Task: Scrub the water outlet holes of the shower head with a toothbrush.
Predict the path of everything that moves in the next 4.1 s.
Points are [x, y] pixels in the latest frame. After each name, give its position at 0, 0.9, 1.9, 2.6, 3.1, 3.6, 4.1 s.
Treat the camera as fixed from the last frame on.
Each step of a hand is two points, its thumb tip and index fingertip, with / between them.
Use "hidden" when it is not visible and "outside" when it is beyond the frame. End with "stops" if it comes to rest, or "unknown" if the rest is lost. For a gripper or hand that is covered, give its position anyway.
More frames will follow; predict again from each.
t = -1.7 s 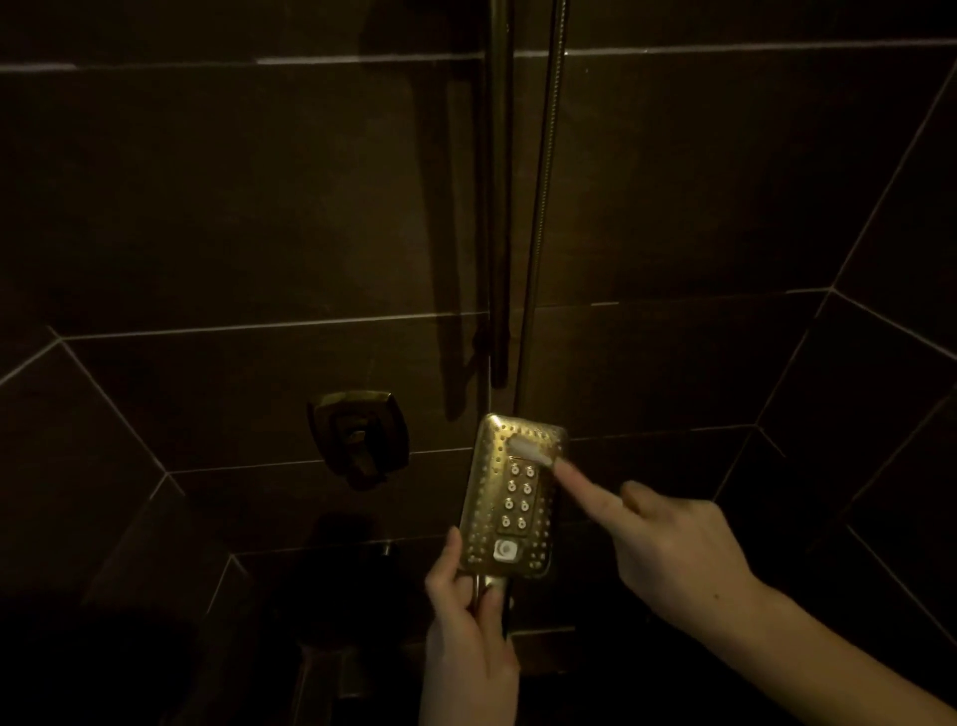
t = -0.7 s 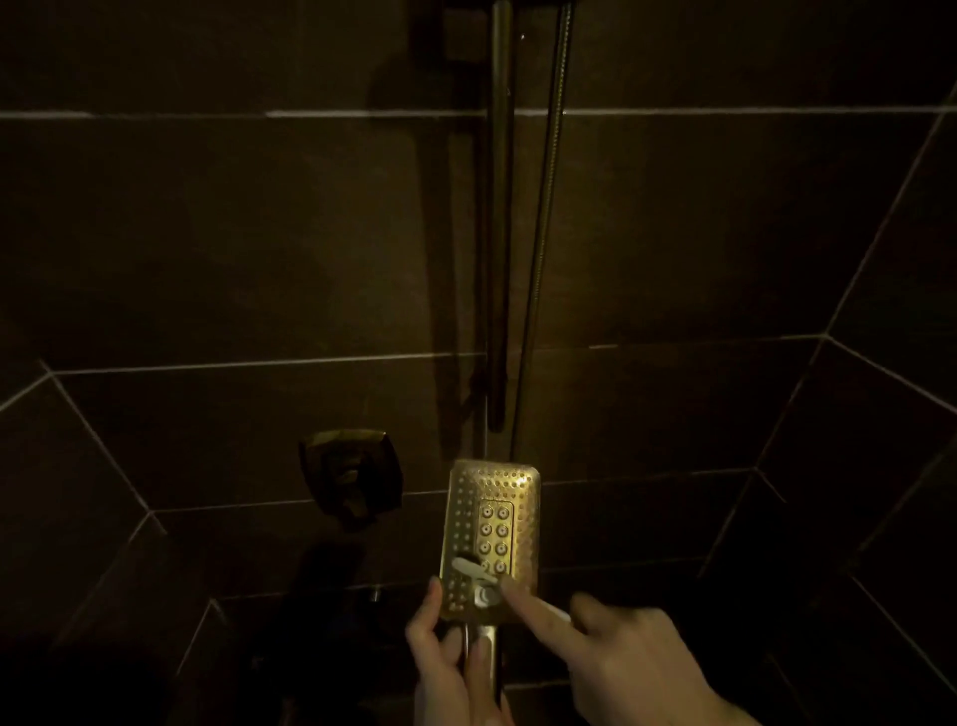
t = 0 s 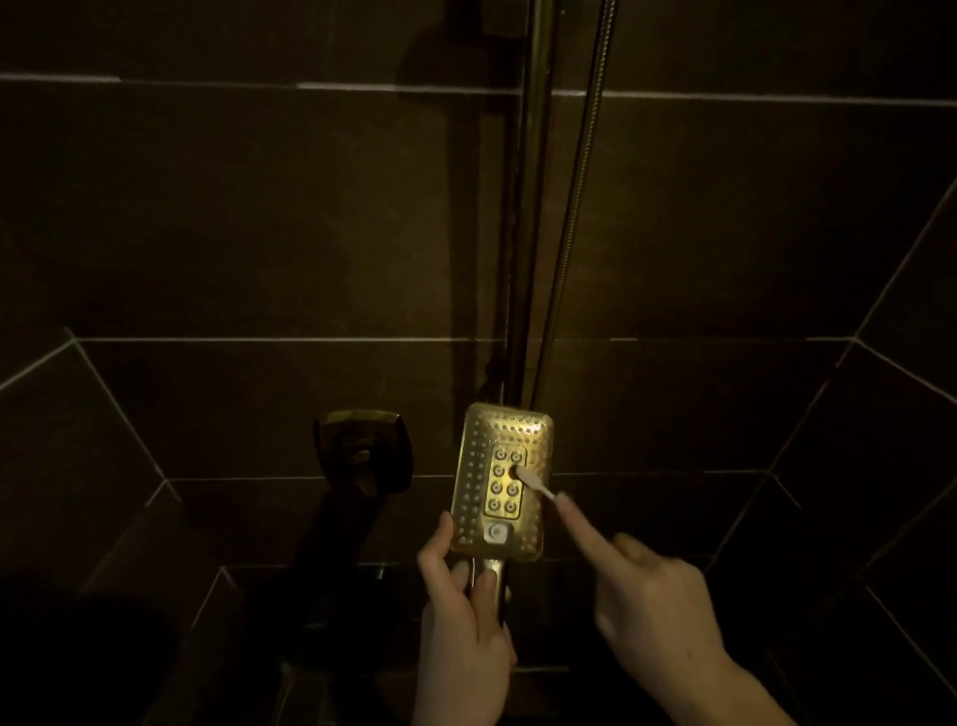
gold handheld shower head: [499, 516] [519, 474] [544, 508] [528, 509] [524, 524] [521, 535] [515, 547]
white toothbrush: [556, 500] [521, 529] [588, 438] [618, 467] [577, 477] [535, 488] [582, 501]
left hand: [488, 566]/[454, 514] [501, 533]/[473, 478] [523, 549]/[502, 502] [512, 553]/[489, 516] [512, 574]/[491, 532] [515, 586]/[490, 548] [511, 597]/[477, 558]
right hand: [583, 619]/[543, 503] [580, 602]/[521, 509] [614, 540]/[584, 436] [636, 578]/[613, 463] [605, 567]/[586, 457] [578, 559]/[555, 457] [611, 598]/[577, 494]

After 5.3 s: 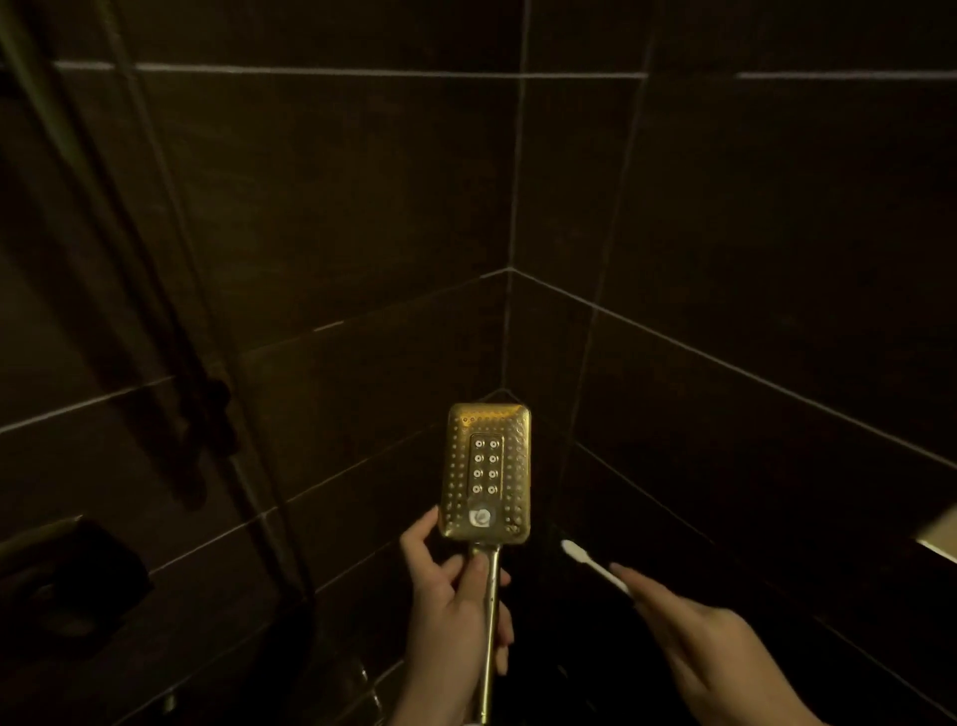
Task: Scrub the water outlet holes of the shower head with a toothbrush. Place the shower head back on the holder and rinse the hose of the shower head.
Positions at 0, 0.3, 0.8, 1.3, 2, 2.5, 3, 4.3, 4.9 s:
gold handheld shower head: [483, 504] [583, 505] [641, 499] [627, 495] [216, 271] outside outside outside outside
white toothbrush: [607, 573] [856, 590] outside outside hidden hidden hidden hidden hidden
metal shower hose: [202, 292] [202, 292] [202, 292] [202, 292] [202, 292] [151, 204] [144, 188] [164, 662] [220, 704]
left hand: [487, 552]/[448, 505] [604, 581]/[552, 494] [654, 574]/[610, 480] [641, 568]/[602, 478] [259, 346]/[127, 249] unknown
right hand: [631, 608]/[601, 554] [923, 682]/[867, 584] outside outside [346, 249]/[331, 223] outside outside [94, 700]/[69, 701] [48, 686]/[61, 690]

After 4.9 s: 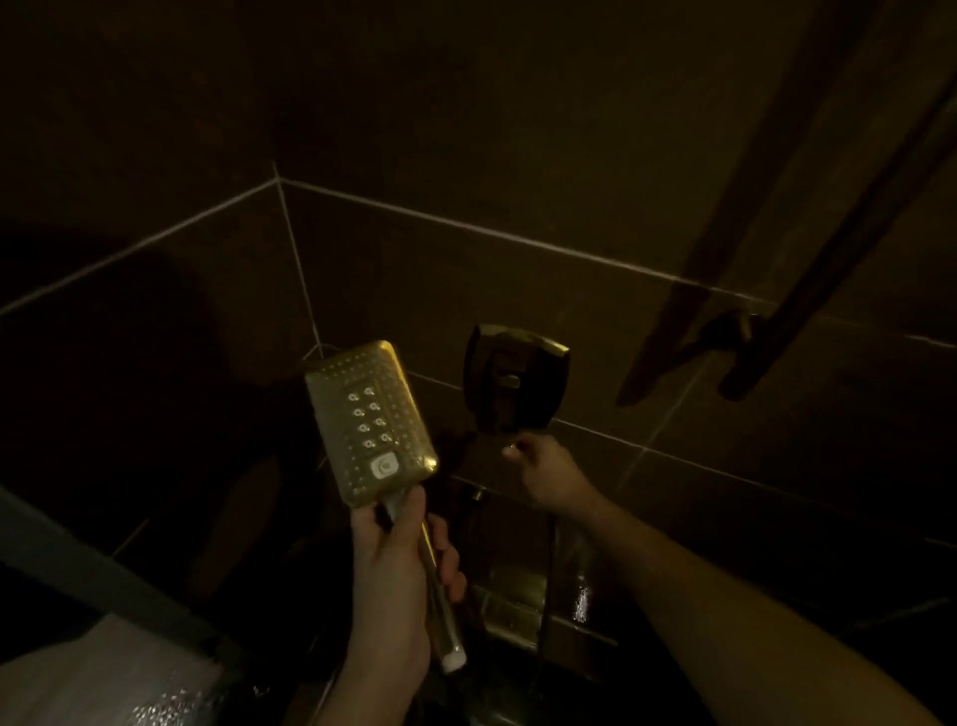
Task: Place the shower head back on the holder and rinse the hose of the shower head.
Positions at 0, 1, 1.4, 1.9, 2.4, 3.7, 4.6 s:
gold handheld shower head: [381, 455] [419, 493] [427, 493] [431, 519] [429, 520] [441, 481] [409, 446]
metal shower hose: [552, 561] [506, 530] [509, 521] [504, 553] [489, 590] [511, 535] [520, 530]
left hand: [419, 486]/[409, 466] [431, 527]/[382, 480] [437, 529]/[393, 479] [442, 558]/[403, 506] [439, 555]/[402, 506] [446, 517]/[414, 468] [420, 483]/[401, 457]
right hand: [508, 449]/[507, 456] [499, 429]/[497, 428] [498, 427]/[495, 431] [472, 488]/[479, 495] [440, 509]/[442, 500] [487, 455]/[494, 444] [502, 449]/[504, 448]

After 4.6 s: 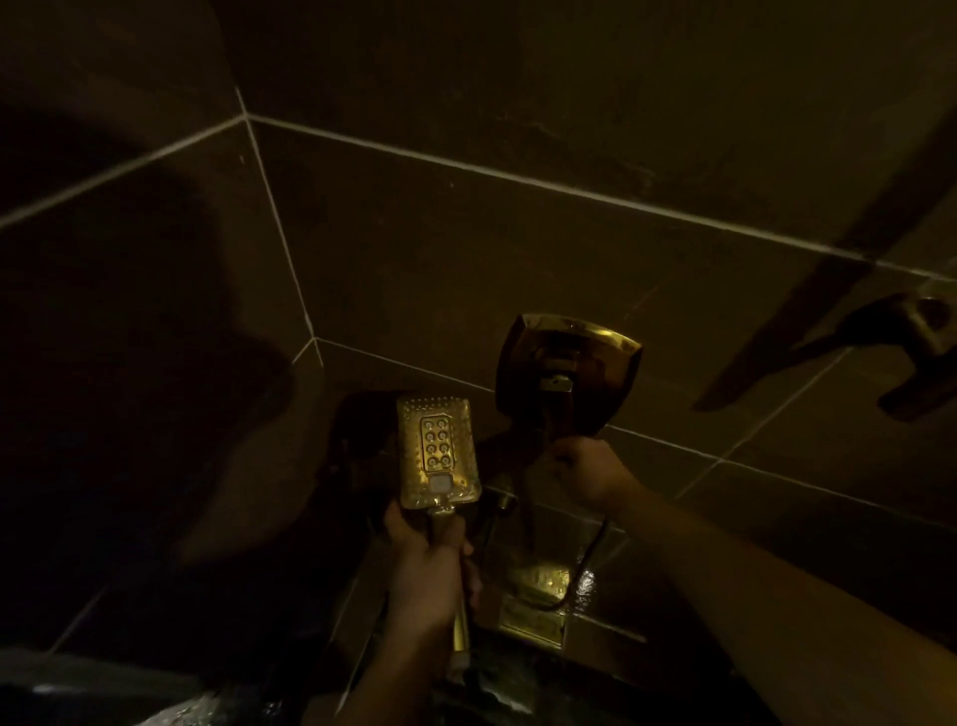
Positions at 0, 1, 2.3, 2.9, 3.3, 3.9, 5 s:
gold handheld shower head: [438, 475] [449, 540] [512, 574] [543, 592] [600, 616] [779, 568] [636, 566]
metal shower hose: [580, 572] outside outside outside outside outside outside
brass faucet lever: [556, 410] [634, 460] stops
left hand: [455, 522]/[429, 488] [525, 569]/[513, 551] [627, 591]/[594, 582] [694, 636]/[663, 627] [788, 677]/[769, 689] [921, 657]/[744, 577] [839, 621]/[816, 627]
right hand: [548, 467]/[548, 464] outside outside outside outside outside outside

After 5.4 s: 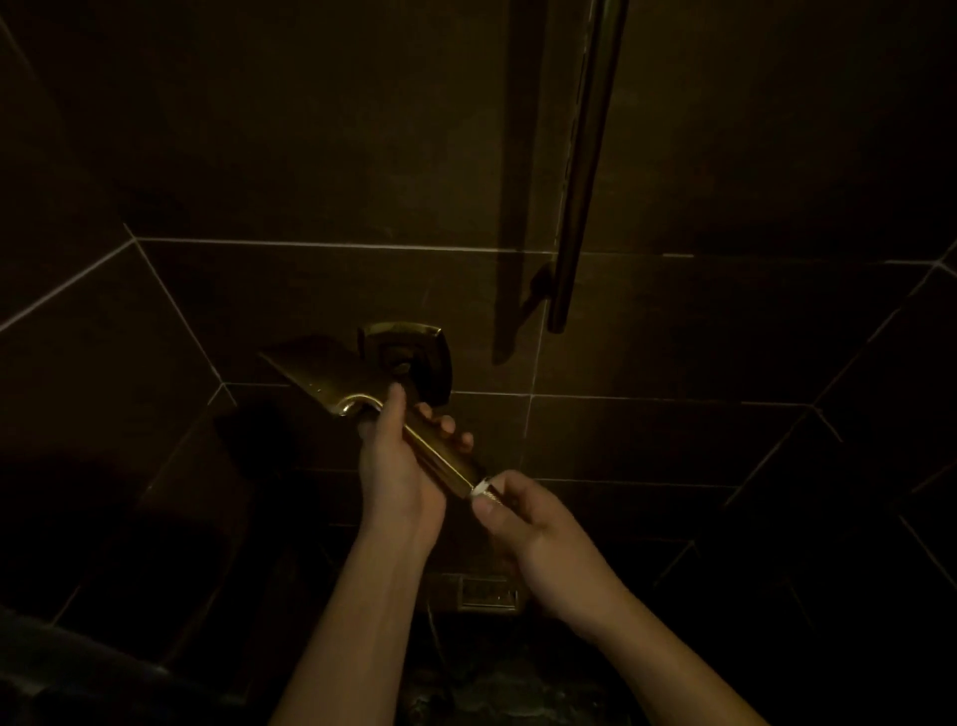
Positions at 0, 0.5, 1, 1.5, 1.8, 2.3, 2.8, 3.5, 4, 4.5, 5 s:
gold handheld shower head: [350, 394] [367, 374] [366, 367] [343, 383] [368, 402] [362, 373] [369, 364] [369, 390] [434, 375] [389, 402] [411, 407]
metal shower hose: [441, 659] [480, 524] [465, 642] [504, 638] [495, 633] [486, 517] [505, 665] [464, 626] [520, 661] [526, 654] [532, 648]
left hand: [404, 388]/[415, 390] [414, 393]/[405, 396] [413, 376]/[413, 373] [422, 376]/[439, 372] [415, 375]/[424, 395] [434, 390]/[435, 407] [435, 382]/[436, 386] [416, 396]/[417, 392] [486, 406]/[459, 447] [454, 407]/[442, 407] [464, 402]/[456, 423]
right hand: [474, 496]/[475, 511] [475, 495]/[455, 541] [493, 475]/[475, 520] [476, 480]/[457, 527] [476, 487]/[459, 532] [464, 509]/[455, 529] [488, 481]/[467, 527] [470, 510]/[467, 511] [450, 581]/[471, 580] [461, 537]/[468, 538] [463, 582]/[463, 573]

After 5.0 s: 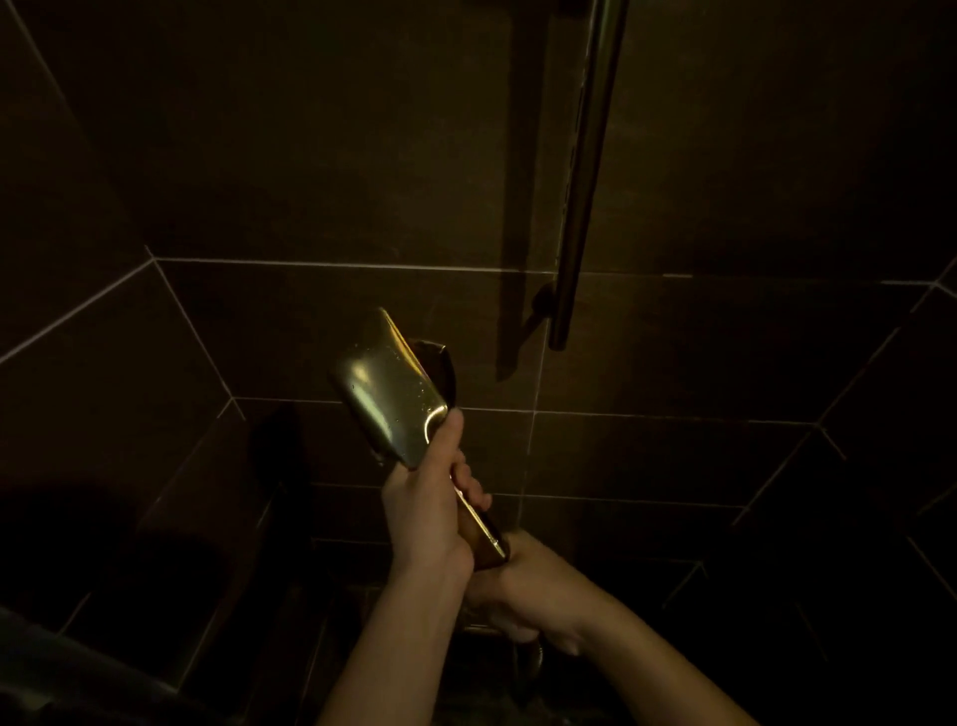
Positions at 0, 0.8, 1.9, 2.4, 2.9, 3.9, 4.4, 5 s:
gold handheld shower head: [414, 422] [434, 397] [354, 457] [337, 530] [324, 586] [358, 583] [362, 589] [358, 595]
metal shower hose: [532, 666] hidden hidden [361, 513] stops
left hand: [465, 417]/[457, 438] [480, 423]/[473, 435] [419, 466]/[415, 483] [371, 547]/[368, 564] [353, 613]/[353, 610] [382, 617]/[380, 611] [382, 617]/[386, 615] [379, 632]/[377, 630]
right hand: [463, 595]/[463, 586] [433, 562]/[434, 582] [429, 584]/[430, 598] [385, 611]/[389, 584] [402, 425]/[417, 416] [407, 402]/[409, 414] stops

